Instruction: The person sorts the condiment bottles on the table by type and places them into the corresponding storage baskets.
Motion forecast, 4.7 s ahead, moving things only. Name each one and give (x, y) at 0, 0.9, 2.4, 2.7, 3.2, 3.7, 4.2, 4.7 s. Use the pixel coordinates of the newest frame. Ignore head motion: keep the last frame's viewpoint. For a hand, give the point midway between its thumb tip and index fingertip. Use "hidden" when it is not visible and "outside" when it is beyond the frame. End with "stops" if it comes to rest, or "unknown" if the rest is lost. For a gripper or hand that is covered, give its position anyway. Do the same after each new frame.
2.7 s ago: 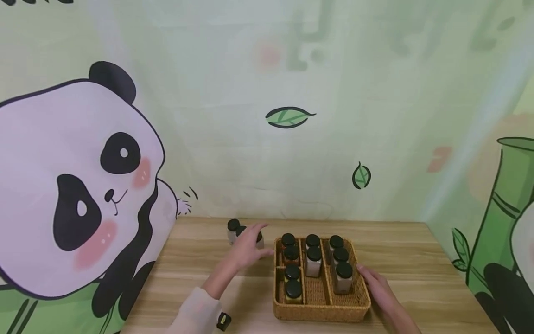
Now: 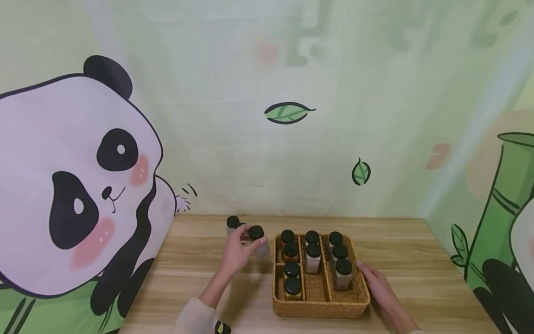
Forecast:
black-capped bottle of grayish seasoning: (259, 241) (324, 257) (348, 292) stops
left hand: (259, 229) (316, 238) (343, 278) (340, 277) (316, 258) (255, 222) (246, 223) (247, 227)

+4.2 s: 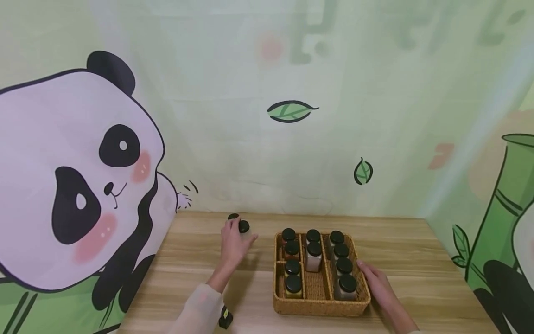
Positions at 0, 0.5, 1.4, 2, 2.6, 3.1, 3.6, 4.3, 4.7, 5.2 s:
black-capped bottle of white seasoning: (244, 232) (247, 239) (252, 242) (286, 238) (319, 266) (317, 272) stops
black-capped bottle of pale seasoning: (234, 219) (234, 219) (234, 219) (234, 219) (234, 219) (234, 219) (234, 219) (234, 219) (235, 225) (240, 229)
left hand: (247, 221) (248, 225) (253, 227) (284, 221) (316, 251) (313, 258) (311, 254) (241, 212) (235, 215) (240, 217)

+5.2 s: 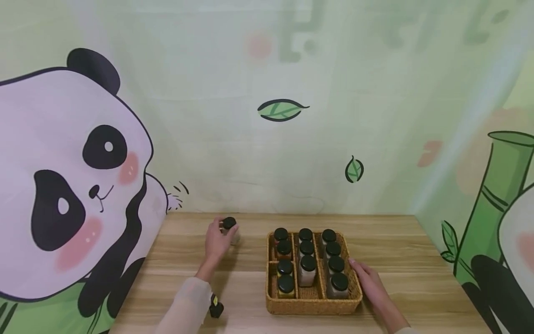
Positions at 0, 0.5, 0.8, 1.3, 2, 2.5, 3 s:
black-capped bottle of pale seasoning: (231, 230) (240, 226) (258, 229) (295, 253) (311, 282) (313, 287) (313, 290)
left hand: (232, 218) (239, 212) (255, 212) (290, 234) (308, 267) (310, 274) (310, 276)

